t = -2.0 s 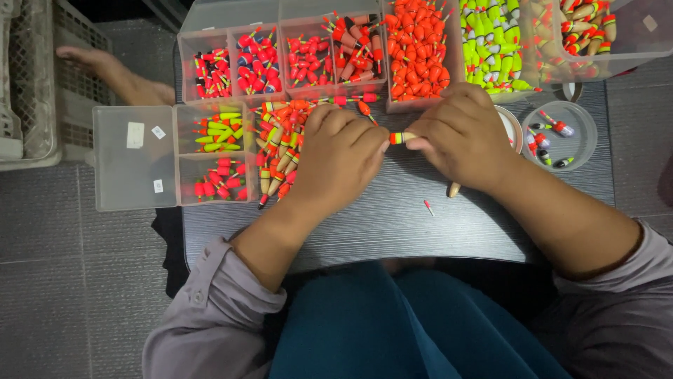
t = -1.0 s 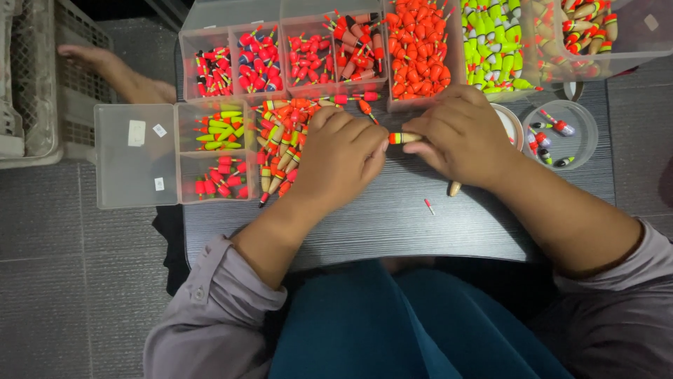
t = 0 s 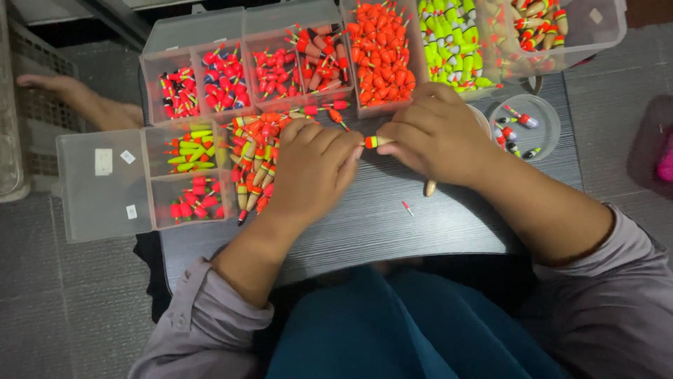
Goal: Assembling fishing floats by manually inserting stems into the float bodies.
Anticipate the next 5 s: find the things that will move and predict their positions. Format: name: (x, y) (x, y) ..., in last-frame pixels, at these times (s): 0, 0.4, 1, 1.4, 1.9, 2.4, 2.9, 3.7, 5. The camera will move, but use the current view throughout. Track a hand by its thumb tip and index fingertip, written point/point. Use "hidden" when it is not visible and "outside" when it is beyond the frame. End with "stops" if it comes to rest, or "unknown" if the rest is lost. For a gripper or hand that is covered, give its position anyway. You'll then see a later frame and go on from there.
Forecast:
tan wooden float with orange and yellow bands: (430, 186) (430, 186) (401, 169) (383, 158) (379, 151) (377, 150) stops
left hand: (359, 149)/(361, 138) (360, 148)/(360, 127) (366, 155)/(367, 136) (370, 162)/(370, 154) (365, 157)/(362, 151) (359, 155)/(357, 154) (359, 155)/(357, 152) (361, 158)/(356, 156) (360, 157)/(352, 157)
right hand: (378, 146)/(383, 129) (531, 62)/(556, 28) (413, 178)/(416, 170) (387, 163)/(384, 154) (380, 153)/(388, 140) (376, 157)/(381, 137) (379, 154)/(383, 144) stops

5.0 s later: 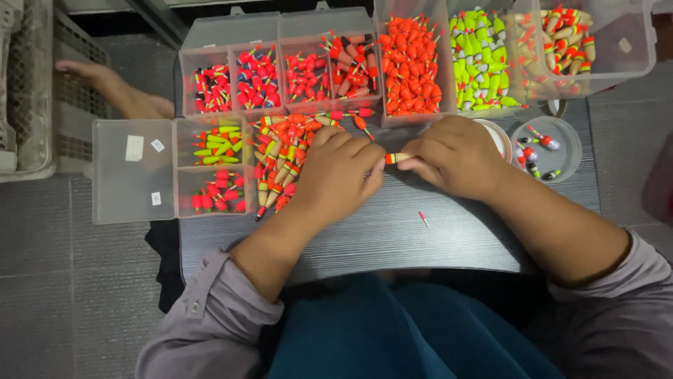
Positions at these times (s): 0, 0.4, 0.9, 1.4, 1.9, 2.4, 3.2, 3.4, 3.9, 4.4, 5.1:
tan wooden float with orange and yellow bands: (397, 158) (398, 156) (415, 132) hidden hidden hidden hidden hidden hidden hidden hidden
small orange oval float: (361, 123) (361, 123) (363, 130) (365, 136) (390, 156) (392, 159) (392, 163) (392, 163) (392, 161) (394, 161) hidden
left hand: (385, 160)/(375, 160) (383, 160)/(377, 159) (363, 141)/(368, 122) (362, 137)/(362, 125) (391, 158)/(391, 147) (396, 164)/(391, 150) (396, 165)/(389, 155) (398, 166)/(392, 150) (399, 168)/(391, 149) (397, 165)/(390, 152) outside/(407, 354)
right hand: (400, 161)/(405, 150) (402, 162)/(405, 149) (425, 140)/(425, 121) (642, 13)/(648, 24) (407, 159)/(409, 140) (404, 163)/(406, 154) (405, 164)/(410, 159) (404, 162)/(411, 158) (405, 162)/(410, 155) (408, 163)/(409, 156) (412, 126)/(409, 102)

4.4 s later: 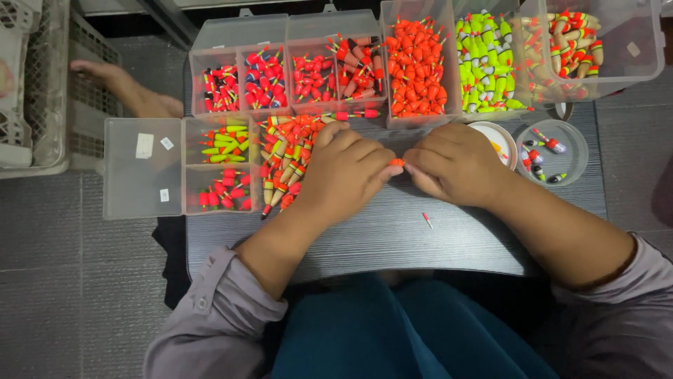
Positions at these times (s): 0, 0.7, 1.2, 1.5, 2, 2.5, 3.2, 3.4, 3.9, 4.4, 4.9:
tan wooden float with orange top: hidden (319, 194) (340, 183) (352, 175) (374, 163) (370, 162) (382, 172) stops
tan wooden float with yellow band and red top: hidden (293, 213) (284, 213) (313, 191) (373, 182) (373, 182) (373, 182) (373, 182) (373, 182) (373, 182) hidden
left hand: (399, 167)/(393, 154) outside/(407, 353) unknown
right hand: (410, 166)/(411, 158) (414, 129)/(412, 106) (310, 207)/(282, 195) (338, 187)/(313, 173) (386, 167)/(377, 154) (393, 167)/(389, 155) (394, 175)/(396, 173) (395, 172)/(397, 173) (399, 169)/(398, 166) stops

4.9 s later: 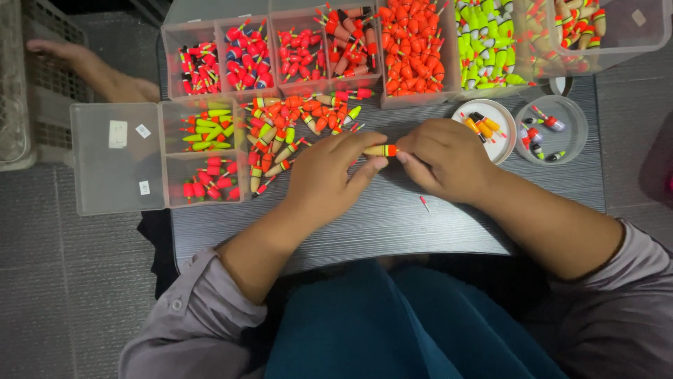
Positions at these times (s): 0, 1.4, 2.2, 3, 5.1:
left hand: (379, 162)/(383, 142) (386, 172)/(386, 157) (390, 172)/(390, 146) (382, 162)/(389, 145) (368, 159)/(368, 137)
right hand: (400, 152)/(397, 148) (405, 166)/(408, 159) (410, 158)/(404, 156) (407, 155)/(404, 155) unknown

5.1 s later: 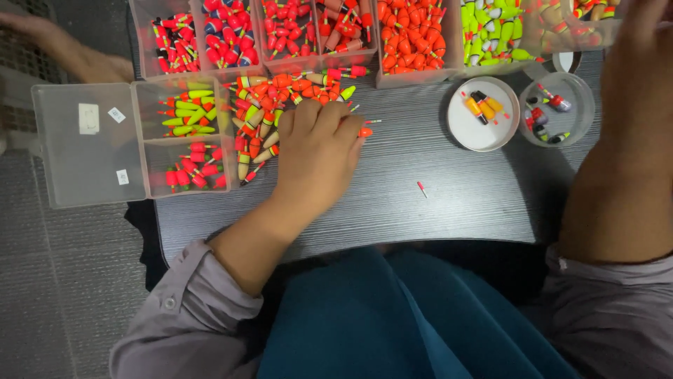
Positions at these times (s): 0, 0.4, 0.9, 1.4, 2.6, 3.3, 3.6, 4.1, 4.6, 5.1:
small orange oval float: (364, 133) (386, 146) (389, 147) (392, 146) (392, 151) (392, 150) (390, 151) (444, 49) hidden hidden
red and blue round float: hidden hidden hidden hidden hidden hidden hidden hidden (352, 140) (384, 141)
left hand: (361, 142)/(361, 118) (379, 155)/(385, 137) (382, 151)/(382, 145) (378, 151)/(376, 150) (381, 153)/(376, 151) (379, 153)/(375, 152) (378, 152)/(375, 150) (357, 151)/(353, 115) (352, 145)/(349, 122) (376, 153)/(370, 139)

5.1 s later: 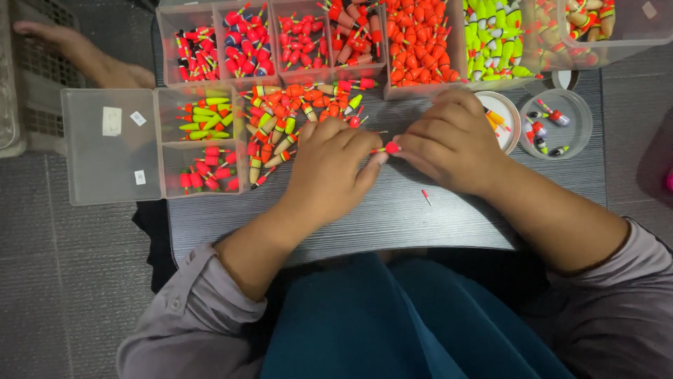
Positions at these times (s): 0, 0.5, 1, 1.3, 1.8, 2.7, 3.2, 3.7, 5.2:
red and blue round float: (393, 148) (397, 150) (397, 153) (397, 154) (397, 154) (396, 154) (396, 152) (283, 74) hidden
slim red float: hidden hidden hidden hidden hidden hidden hidden (359, 141) (378, 147)
left hand: (385, 160)/(380, 146) (383, 156)/(382, 151) (384, 157)/(383, 152) (385, 157)/(381, 153) (384, 156)/(381, 155) (383, 157)/(379, 154) (381, 156)/(379, 153) (276, 100)/(280, 99) (375, 147)/(365, 139)
right hand: (394, 150)/(396, 141) (392, 160)/(400, 133) (394, 160)/(401, 144) (393, 163)/(397, 140) (393, 161)/(398, 144) (392, 161)/(398, 141) (392, 161)/(396, 139) (386, 156)/(385, 130) (380, 148)/(386, 136)

